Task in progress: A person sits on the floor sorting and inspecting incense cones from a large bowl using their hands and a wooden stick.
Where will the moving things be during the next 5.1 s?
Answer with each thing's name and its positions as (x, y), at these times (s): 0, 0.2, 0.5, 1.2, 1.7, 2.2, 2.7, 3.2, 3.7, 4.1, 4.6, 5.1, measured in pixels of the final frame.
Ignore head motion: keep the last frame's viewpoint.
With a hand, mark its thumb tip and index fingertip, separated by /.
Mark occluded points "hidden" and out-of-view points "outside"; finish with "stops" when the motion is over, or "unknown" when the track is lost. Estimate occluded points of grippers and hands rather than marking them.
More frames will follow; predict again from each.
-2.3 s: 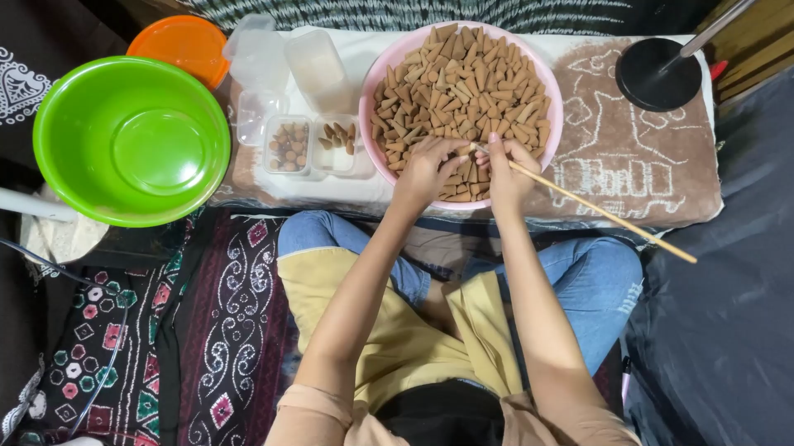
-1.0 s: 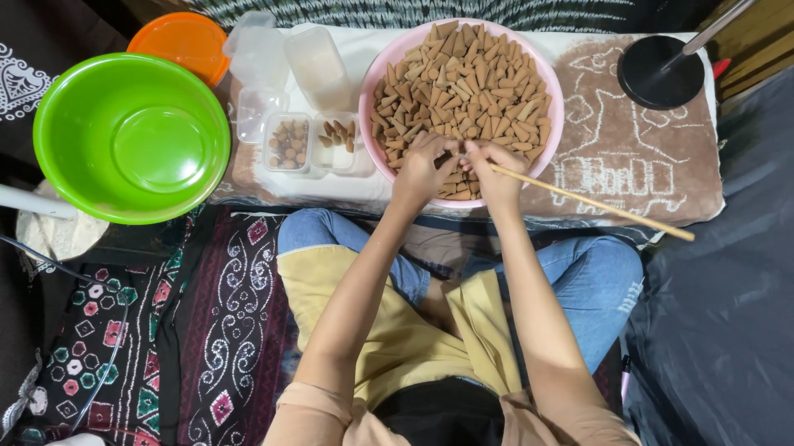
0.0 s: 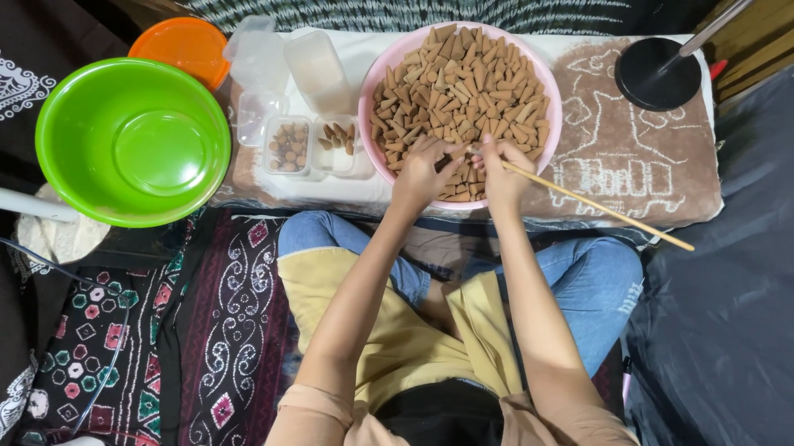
right hand: (487, 134)/(479, 155) (494, 134)/(483, 153) (496, 132)/(486, 154) (485, 136)/(479, 156) (487, 135)/(479, 155) (473, 137)/(471, 160) (472, 140)/(470, 158) (478, 138)/(473, 157) (479, 139)/(473, 159) (468, 140)/(466, 160) (479, 137)/(474, 157) (488, 134)/(480, 156)

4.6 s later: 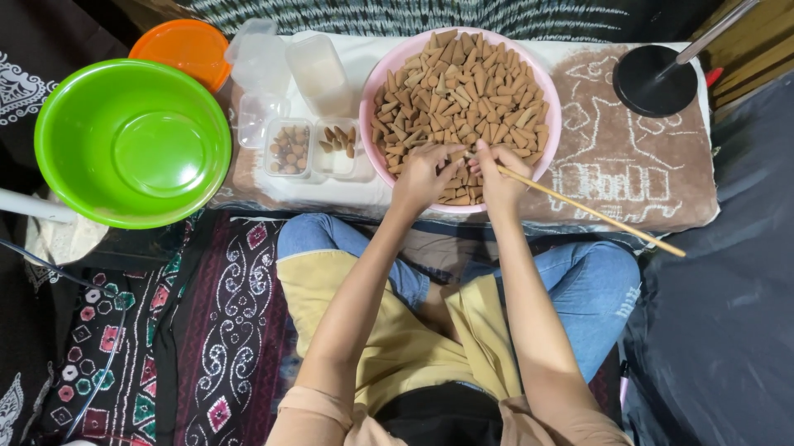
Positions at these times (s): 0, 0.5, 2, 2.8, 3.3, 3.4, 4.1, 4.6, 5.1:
right hand: (480, 141)/(475, 161) (489, 138)/(481, 160) (456, 148)/(461, 169) (457, 147)/(462, 166) (483, 137)/(477, 156) (480, 138)/(475, 158) (486, 137)/(478, 158) (480, 138)/(475, 160) (471, 139)/(468, 160)

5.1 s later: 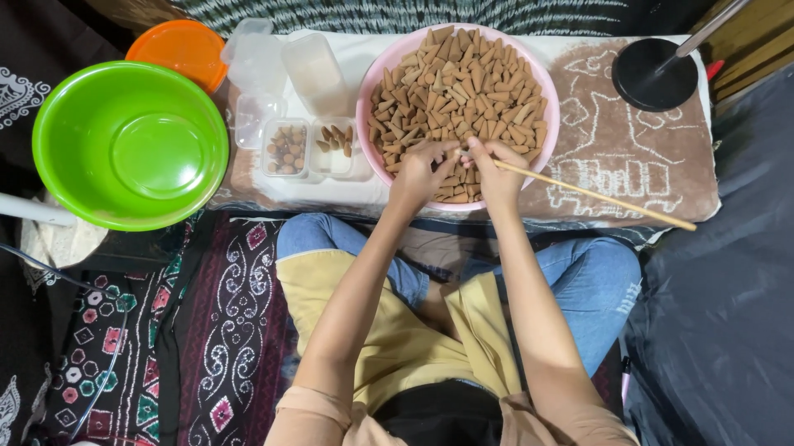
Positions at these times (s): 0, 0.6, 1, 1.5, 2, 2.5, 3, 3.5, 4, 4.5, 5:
right hand: (467, 137)/(465, 159) (477, 133)/(473, 156) (486, 126)/(475, 149) (456, 141)/(456, 161) (476, 132)/(468, 154) stops

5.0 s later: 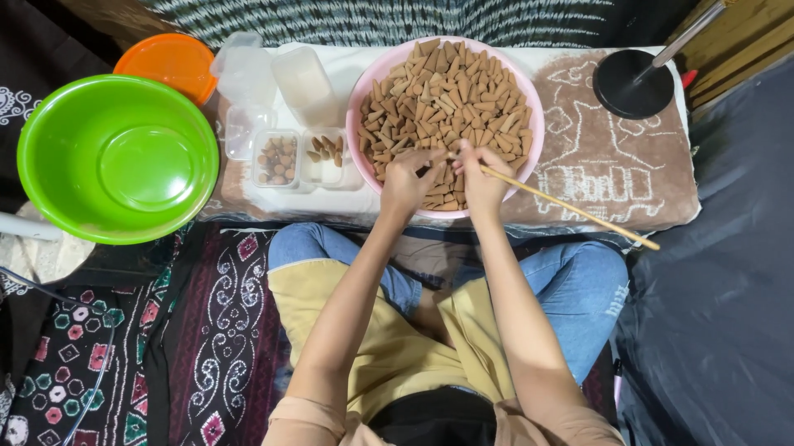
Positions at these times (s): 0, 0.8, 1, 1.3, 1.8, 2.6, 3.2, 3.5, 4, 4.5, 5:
long wooden stick: (553, 201) (552, 183) (561, 190) (553, 185) (552, 194) (555, 195) (556, 196) (554, 202) (551, 202) (550, 203) (551, 195)
right hand: (464, 141)/(457, 162) (443, 148)/(445, 166) (460, 141)/(454, 158) (444, 148)/(444, 166) (443, 147)/(445, 164) (447, 144)/(447, 163) (442, 148)/(444, 171) (447, 148)/(445, 169) (445, 146)/(444, 167) (451, 144)/(448, 165) (466, 142)/(458, 163)

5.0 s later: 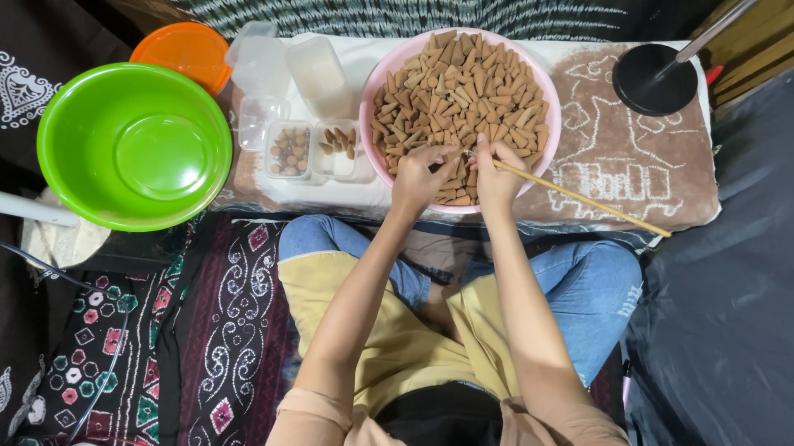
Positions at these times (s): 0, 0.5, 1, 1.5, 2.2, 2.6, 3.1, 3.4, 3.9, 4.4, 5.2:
right hand: (481, 137)/(472, 158) (475, 136)/(469, 154) (451, 146)/(454, 167) (465, 140)/(463, 158) (471, 138)/(466, 157) (481, 134)/(473, 154) (485, 133)/(475, 153) (486, 135)/(478, 158) (471, 137)/(466, 158) (455, 144)/(457, 165) (483, 134)/(473, 155)

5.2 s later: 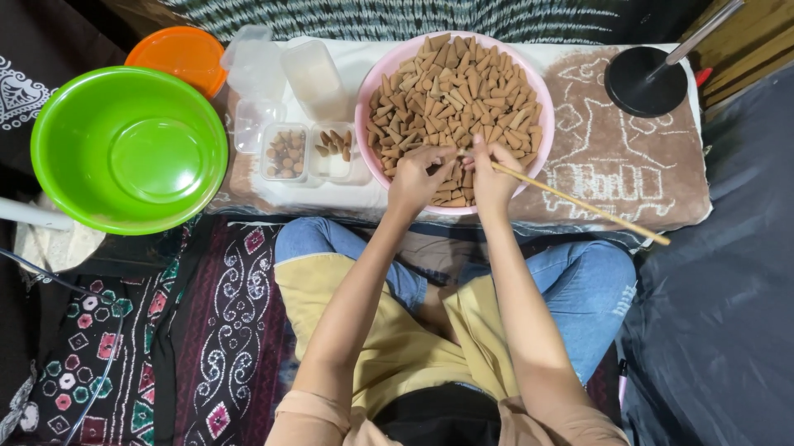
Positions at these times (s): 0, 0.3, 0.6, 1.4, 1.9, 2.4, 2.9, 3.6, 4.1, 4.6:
right hand: (478, 135)/(468, 156) (477, 135)/(469, 156) (479, 135)/(473, 155) (453, 144)/(453, 162) (479, 136)/(472, 154) (476, 135)/(469, 156) (454, 145)/(456, 163) (478, 137)/(471, 159) (477, 135)/(468, 158) (450, 146)/(451, 164)

